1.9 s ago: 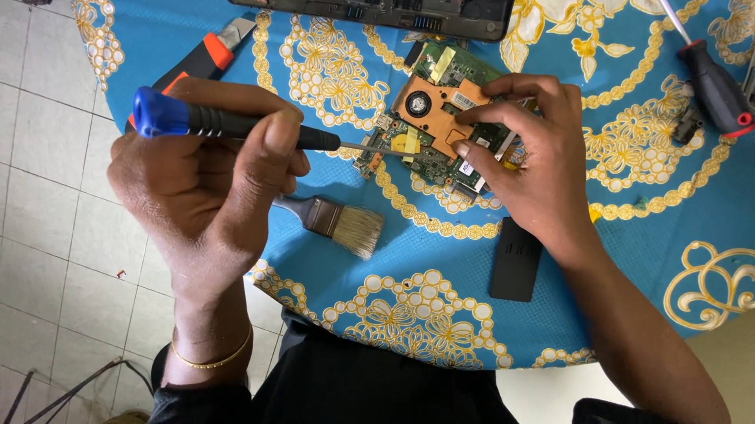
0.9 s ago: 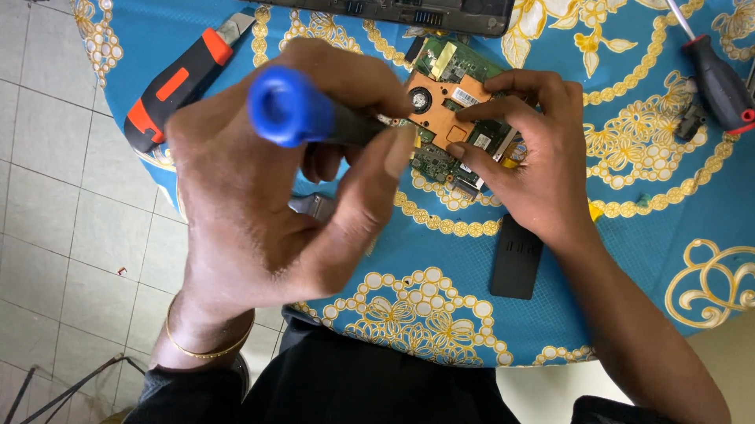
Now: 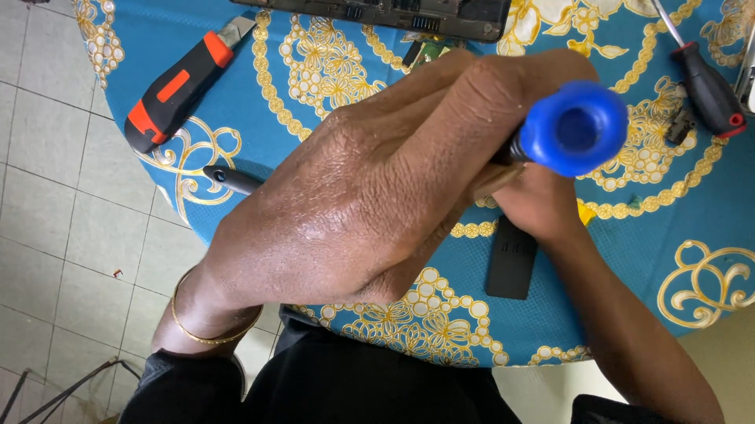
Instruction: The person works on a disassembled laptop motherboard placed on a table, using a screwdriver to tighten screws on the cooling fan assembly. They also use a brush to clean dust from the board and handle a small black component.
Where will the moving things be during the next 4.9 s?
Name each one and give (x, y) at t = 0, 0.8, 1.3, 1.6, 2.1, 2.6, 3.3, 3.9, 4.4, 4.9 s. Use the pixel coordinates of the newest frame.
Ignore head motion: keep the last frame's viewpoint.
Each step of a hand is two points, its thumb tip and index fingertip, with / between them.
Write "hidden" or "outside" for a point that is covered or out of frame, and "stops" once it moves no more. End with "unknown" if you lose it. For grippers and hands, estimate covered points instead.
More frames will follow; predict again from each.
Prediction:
black precision screwdriver with blue cap: (549, 135) (550, 140) (518, 129) (522, 143) (553, 118) (554, 110) (574, 143) (588, 132) (589, 112) (540, 138)
green laptop motherboard with copper fan: (434, 52) (425, 167) stops
left hand: (510, 139)/(539, 110) (478, 165)/(516, 187) (503, 205)/(494, 154) (493, 205)/(546, 160) (511, 175)/(549, 131) (517, 164)/(543, 100) (536, 190)/(549, 99) (513, 188)/(524, 129) (510, 175)/(529, 134) (525, 190)/(479, 163)
right hand: (479, 158)/(491, 137) (636, 157)/(678, 168) (583, 136)/(626, 142) (582, 97)/(631, 96) (583, 98)/(644, 91) (572, 119)/(647, 98) (503, 182)/(604, 128) (470, 189)/(525, 115) (474, 203)/(498, 123) (476, 232)/(474, 143)

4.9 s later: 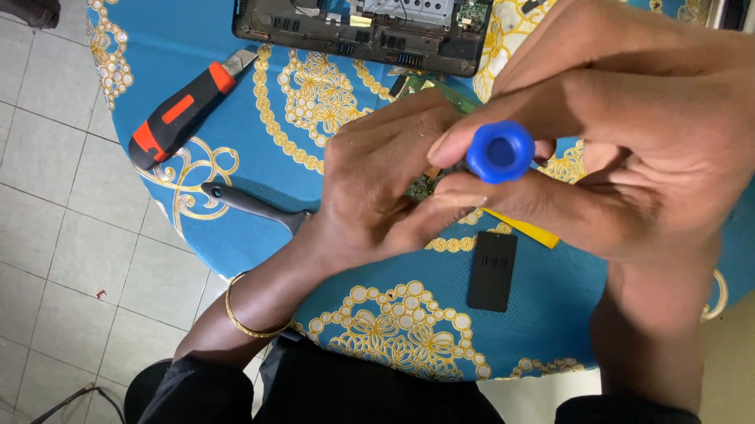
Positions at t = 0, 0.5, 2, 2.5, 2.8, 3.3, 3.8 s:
black precision screwdriver with blue cap: (495, 154) (505, 172) (495, 110) (524, 155) (547, 125) (483, 113) (491, 136)
left hand: (480, 194)/(450, 176) (456, 199)/(477, 178) (460, 158)/(447, 144) (465, 201)/(500, 137) (453, 190)/(489, 159) (467, 182)/(472, 119) (440, 187)/(465, 162)
right hand: (446, 233)/(443, 158) (447, 244)/(422, 161) (423, 136)/(498, 103) (483, 154)/(525, 119) (475, 144)/(561, 92) (499, 153)/(489, 83) (478, 149)/(498, 105)

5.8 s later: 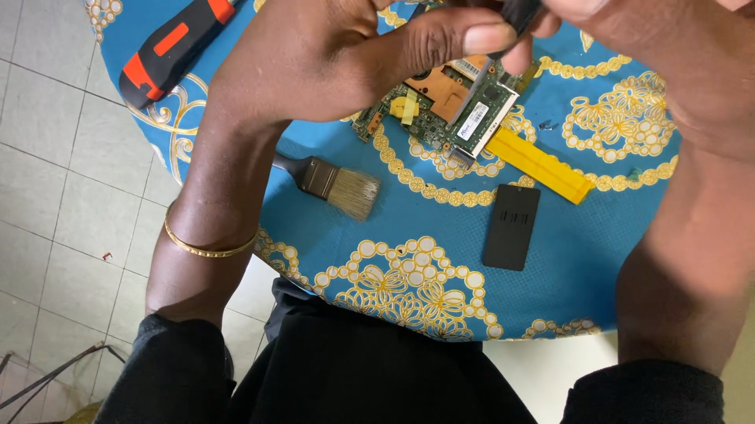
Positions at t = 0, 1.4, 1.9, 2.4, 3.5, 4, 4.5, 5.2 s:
black precision screwdriver with blue cap: (510, 29) (274, 54) (264, 44) (195, 21) hidden hidden hidden outside
left hand: (500, 24)/(514, 73) (303, 52)/(291, 41) (291, 43)/(276, 48) outside/(139, 46) unknown

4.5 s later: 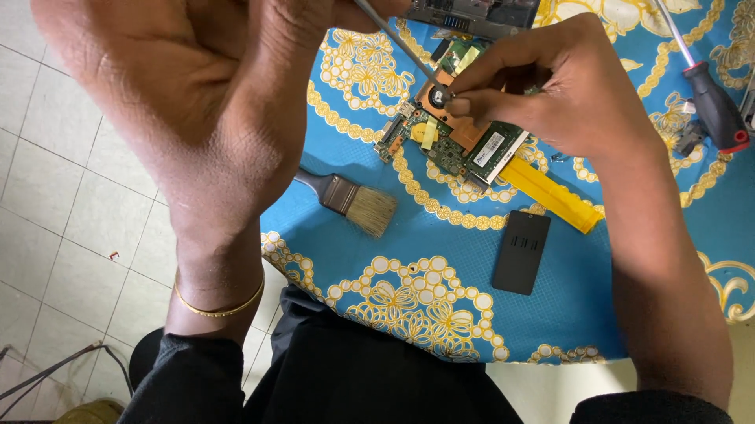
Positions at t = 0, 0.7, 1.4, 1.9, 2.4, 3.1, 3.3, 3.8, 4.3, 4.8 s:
black precision screwdriver with blue cap: hidden (333, 19) (301, 19) (313, 11) (309, 12) (301, 16) (294, 15) outside outside outside
tiny metal screw: (453, 95) hidden hidden hidden hidden (426, 85) (423, 86) (417, 90) (449, 79) (472, 68)
right hand: (448, 110)/(452, 89) (455, 113)/(443, 97) (446, 92)/(449, 85) (442, 93)/(447, 89) (443, 91)/(447, 86) (412, 99)/(421, 95) (413, 102)/(419, 96) (412, 104)/(422, 91) (442, 95)/(445, 77) (470, 85)/(468, 72)

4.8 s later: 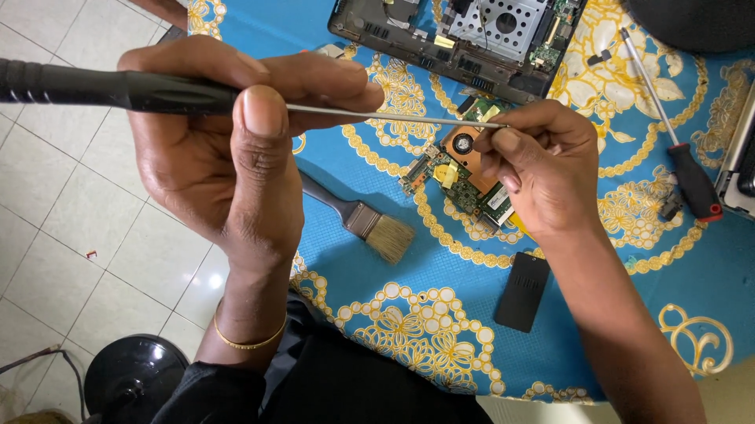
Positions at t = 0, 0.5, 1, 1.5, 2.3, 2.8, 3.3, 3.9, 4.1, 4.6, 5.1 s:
black precision screwdriver with blue cap: (218, 99) (215, 96) (210, 93) (492, 53) (543, 45) (542, 48) (545, 49) (616, 80) (622, 90) (623, 102) (669, 70)
green laptop motherboard with copper fan: (474, 170) (474, 170) (474, 170) (474, 170) (500, 164) (498, 166) (496, 165) (513, 160) stops
tiny metal screw: (503, 126) (491, 121) (491, 120) (529, 156) hidden hidden hidden hidden hidden hidden hidden
left hand: (254, 91)/(248, 78) (254, 89)/(245, 73) (247, 81)/(241, 71) (532, 78)/(509, 58) (571, 67)/(551, 56) (572, 65)/(555, 53) (578, 70)/(554, 62) (594, 119)/(616, 111) (589, 142)/(613, 127) (654, 127)/(609, 96) (625, 127)/(634, 119)
right hand: (500, 139)/(498, 128) (497, 134)/(486, 121) (487, 136)/(478, 116) (517, 130)/(530, 113) (495, 175)/(506, 143) (495, 176)/(507, 142) (495, 175)/(507, 143) (730, 84)/(689, 83) (729, 70)/(688, 59) (669, 99)/(621, 58) (662, 100)/(629, 38)

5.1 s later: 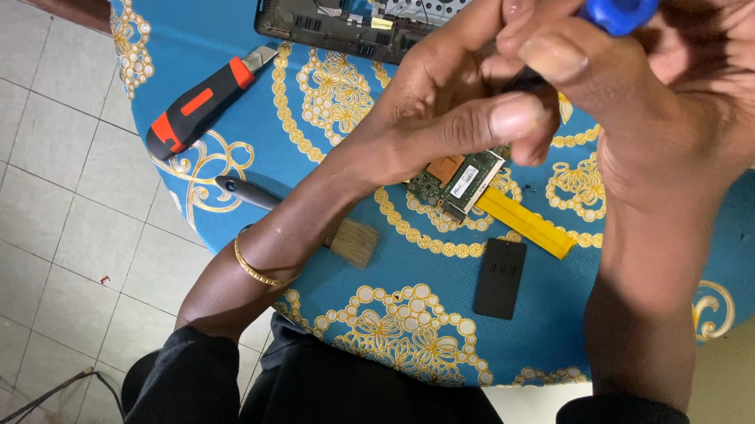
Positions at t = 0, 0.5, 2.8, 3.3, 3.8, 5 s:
black precision screwdriver with blue cap: (572, 41) (529, 65) (562, 18) (576, 23) (700, 134) (559, 116)
green laptop motherboard with copper fan: (458, 173) (458, 173) (458, 173) (458, 173) (458, 173) (432, 148)
left hand: (530, 116)/(544, 103) (497, 64)/(532, 90) (521, 82)/(529, 63) (515, 85)/(558, 68) (399, 121)/(402, 125) (413, 76)/(415, 98)
right hand: (568, 78)/(533, 4) (657, 68)/(596, 37) unknown

